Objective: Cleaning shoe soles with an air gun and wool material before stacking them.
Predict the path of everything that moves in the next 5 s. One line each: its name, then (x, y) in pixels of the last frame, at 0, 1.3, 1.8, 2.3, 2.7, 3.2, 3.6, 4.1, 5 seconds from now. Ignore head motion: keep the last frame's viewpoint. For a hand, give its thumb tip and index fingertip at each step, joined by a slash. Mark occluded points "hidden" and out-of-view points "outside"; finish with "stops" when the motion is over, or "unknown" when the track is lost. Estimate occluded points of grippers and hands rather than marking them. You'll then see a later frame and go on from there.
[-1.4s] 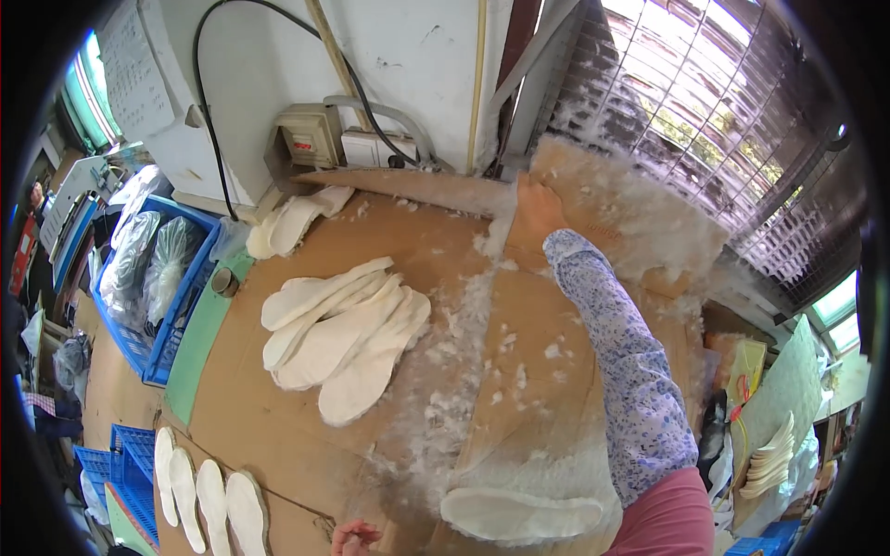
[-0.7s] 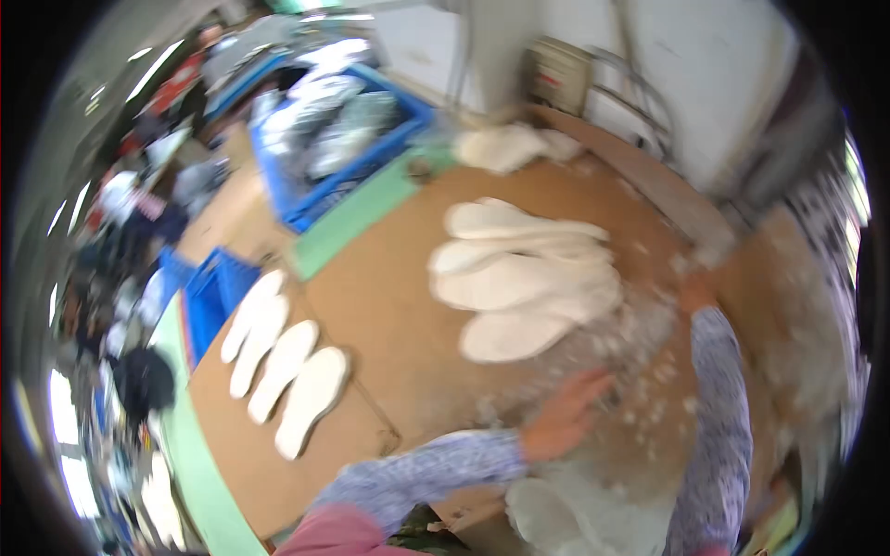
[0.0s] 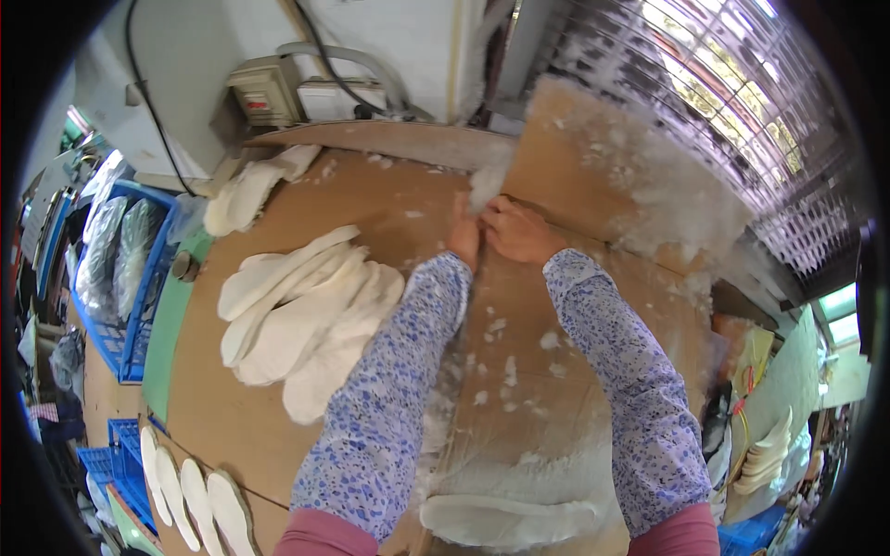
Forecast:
large folded cardboard sheet: (570, 347) (519, 318) (562, 332) (562, 329) (549, 332) (552, 327) (563, 307) (581, 368) (581, 368)
left hand: (472, 213)/(467, 193) (404, 148)/(407, 145) (497, 189)/(502, 195) (469, 173)/(474, 180) (416, 198)/(420, 191) (468, 194)/(473, 183) (415, 181)/(421, 157) (440, 350)/(449, 331) outside
right hand: (483, 240)/(484, 224) (661, 220)/(679, 223) (685, 267)/(689, 262) (688, 282)/(696, 272) (699, 300)/(701, 300) (688, 269)/(686, 270) (685, 249)/(689, 246) (701, 271)/(702, 258) (576, 437)/(578, 412)

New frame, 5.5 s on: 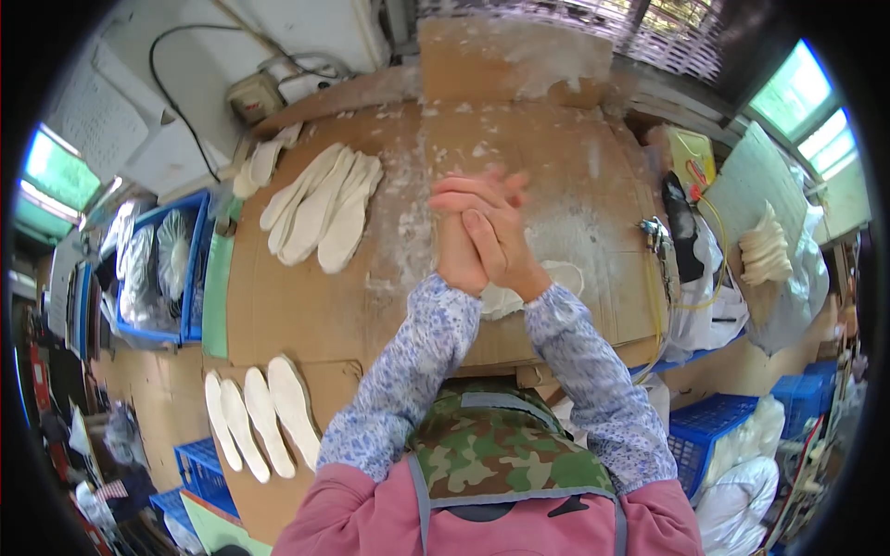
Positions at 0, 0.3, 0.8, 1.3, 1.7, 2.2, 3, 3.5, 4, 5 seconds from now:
large folded cardboard sheet: (526, 181) (526, 181) (526, 181) (526, 181) (526, 181) (526, 181) (510, 155) (508, 151) (517, 169) (525, 188)
left hand: (450, 189)/(477, 172) (502, 245)/(496, 176) (386, 336)/(387, 316) (392, 330)/(398, 312) (388, 325)/(394, 309) (399, 328)/(405, 315) (389, 326)/(396, 319) (394, 328)/(399, 314) (398, 304)/(406, 287) (415, 192)/(412, 173)
right hand: (535, 187)/(525, 166) (517, 208)/(504, 196) (508, 224)/(506, 213) (470, 193)/(469, 178) (483, 157)/(484, 147) (493, 112)/(499, 110) (421, 86)/(420, 85) (425, 103)/(427, 95) (436, 151)/(440, 149) (473, 186)/(478, 156)

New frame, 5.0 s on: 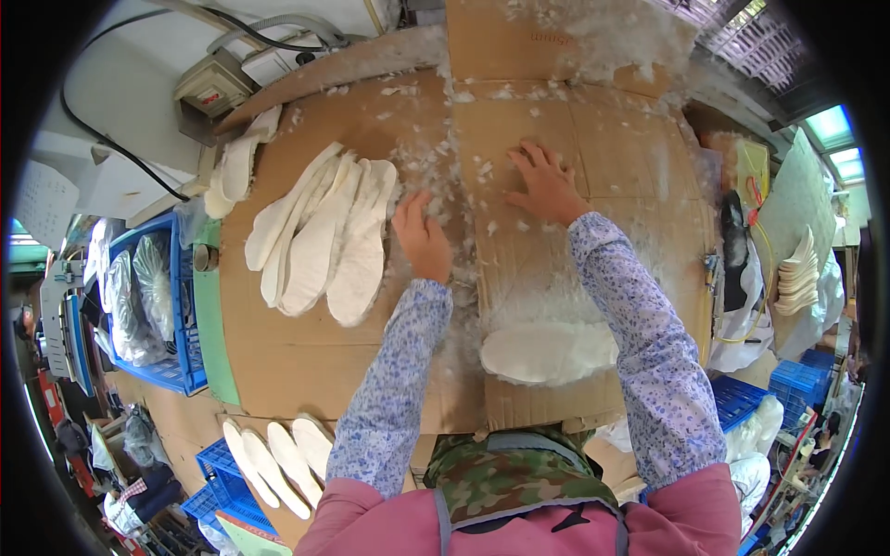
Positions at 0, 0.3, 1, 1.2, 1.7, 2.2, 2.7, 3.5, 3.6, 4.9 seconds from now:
metal air spray gun: (712, 274) (712, 274) (712, 274) (712, 274) (712, 274) (708, 260) (744, 369) (669, 435) (666, 436) (599, 462)
left hand: (437, 215)/(431, 188) (445, 176)/(440, 156) (546, 241)/(527, 168) (601, 217)/(598, 176) (711, 328)/(718, 290) (459, 401)/(463, 383) (579, 390)/(594, 373) (587, 365)/(607, 351) (586, 366)/(606, 350) (503, 369)/(486, 337)
right hand: (511, 200)/(516, 157) (496, 199)/(501, 157) (635, 167)/(636, 140) (698, 248)/(695, 195) (716, 287)/(718, 277) (705, 284)/(706, 277) (727, 388)/(721, 390) (652, 457)/(661, 436) (650, 459)/(659, 436) (602, 479)/(606, 454)

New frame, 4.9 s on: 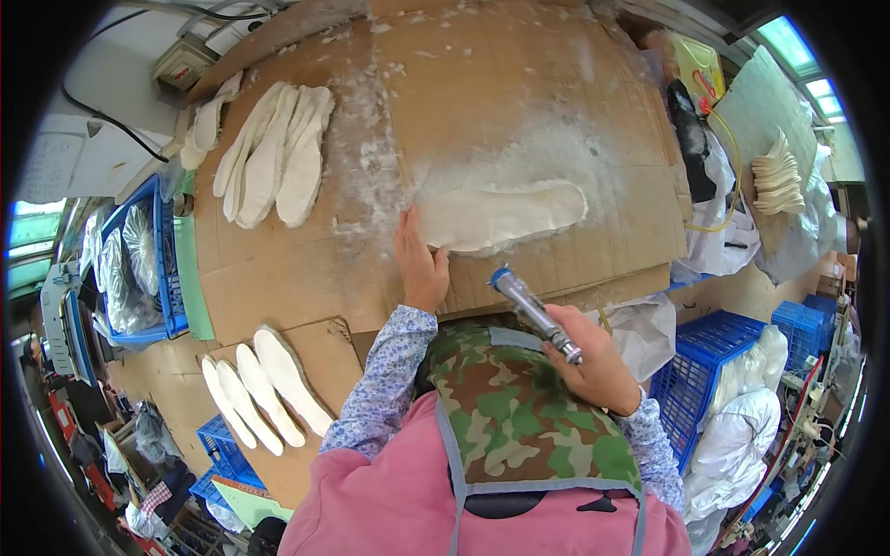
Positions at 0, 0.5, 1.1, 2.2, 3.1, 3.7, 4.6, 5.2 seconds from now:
white wool insole: (498, 217) (504, 214) (493, 209) (611, 94) (537, 203) (516, 218) (514, 217) (523, 213)
metal air spray gun: (534, 313) (626, 301) (625, 293) (649, 321) (631, 266) (630, 247) (632, 246) (620, 252)
left hand: (442, 249)/(415, 209) (452, 240)/(457, 196) (532, 186)/(550, 170) (658, 68)/(660, 61) (489, 232)/(501, 199) (580, 220)/(568, 177) (565, 225)/(551, 183) (540, 235)/(532, 195)
right hand: (552, 347)/(548, 310) (616, 342)/(618, 313) (620, 332)/(628, 303) (641, 353)/(651, 333) (624, 300)/(625, 282) (625, 275)/(630, 257) (629, 273)/(636, 258) (616, 283)/(623, 266)

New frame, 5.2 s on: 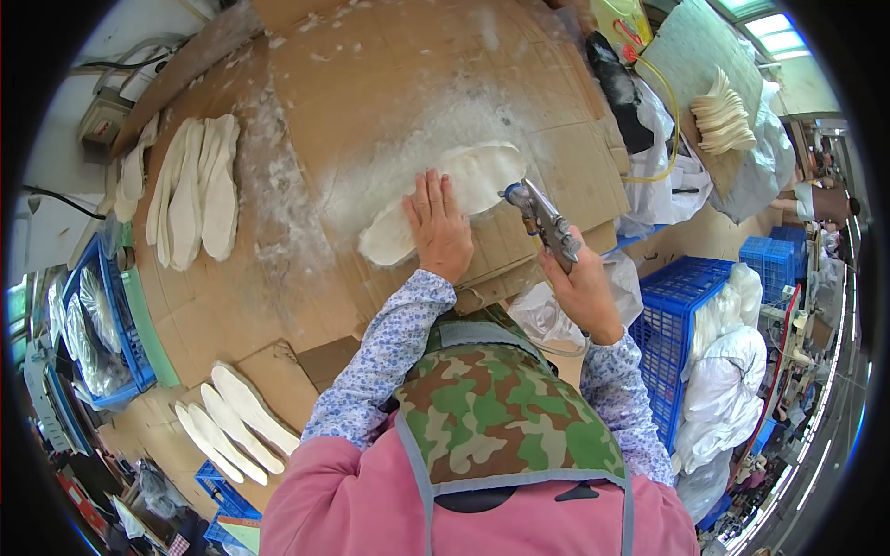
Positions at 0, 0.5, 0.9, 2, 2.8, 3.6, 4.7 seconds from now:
metal air spray gun: (545, 221) (544, 217) (532, 228) (438, 285) (472, 257) (524, 218) (558, 200)
left hand: (462, 219)/(444, 179) (447, 226)/(425, 187) (415, 242)/(407, 208) (391, 265)/(360, 237) (380, 263)/(364, 239) (376, 266)/(365, 243) (370, 266)/(360, 244)
right hand: (545, 255)/(551, 236) (542, 252)/(548, 234) (536, 261)/(541, 242) (461, 316)/(456, 289) (486, 288)/(485, 266) (530, 252)/(533, 232) (558, 233)/(563, 216)

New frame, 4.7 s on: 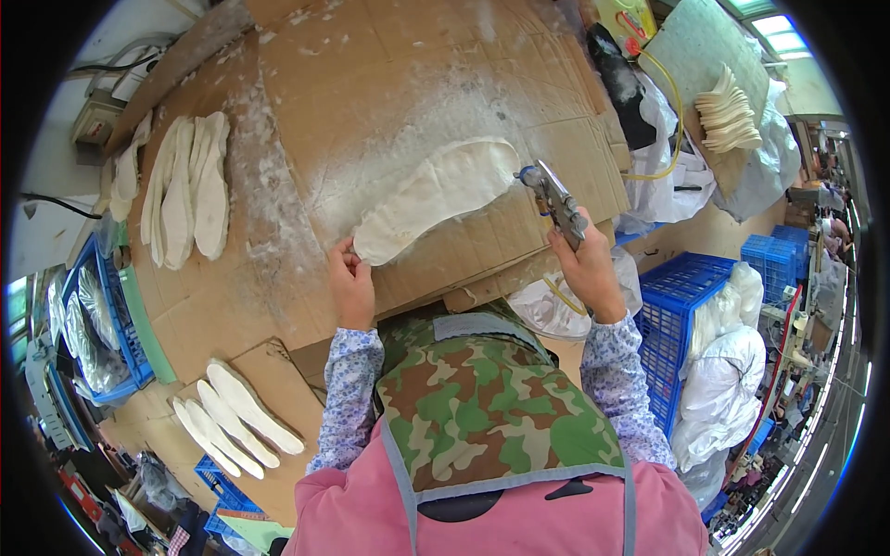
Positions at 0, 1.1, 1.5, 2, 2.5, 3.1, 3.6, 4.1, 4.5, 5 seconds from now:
white wool insole: (437, 195) (398, 145) (271, 347) (281, 380) stops
metal air spray gun: (555, 200) (624, 188) (535, 177) (455, 204) (471, 215) (524, 254) (488, 226) (532, 247) (592, 238) (580, 243)
white wool insole: (159, 179) (159, 179) (159, 179) (159, 179) (159, 179) (169, 179) (188, 203) (146, 193) (317, 35) (448, 201)
left hand: (362, 263)/(352, 241) (341, 262)/(325, 197) (272, 435)/(251, 423) (338, 458)/(334, 456) (185, 277)/(178, 264) (187, 182)/(165, 182) (163, 183)/(160, 179) (125, 171)/(120, 163) (190, 45)/outside (377, 238)/(362, 215)
right hand: (554, 235)/(559, 216) (615, 216)/(606, 200) (544, 216)/(532, 192) (470, 236)/(458, 209) (474, 254)/(467, 239) (513, 294)/(524, 264) (486, 271)/(481, 253) (522, 287)/(517, 268) (583, 274)/(578, 255) (578, 281)/(575, 257)

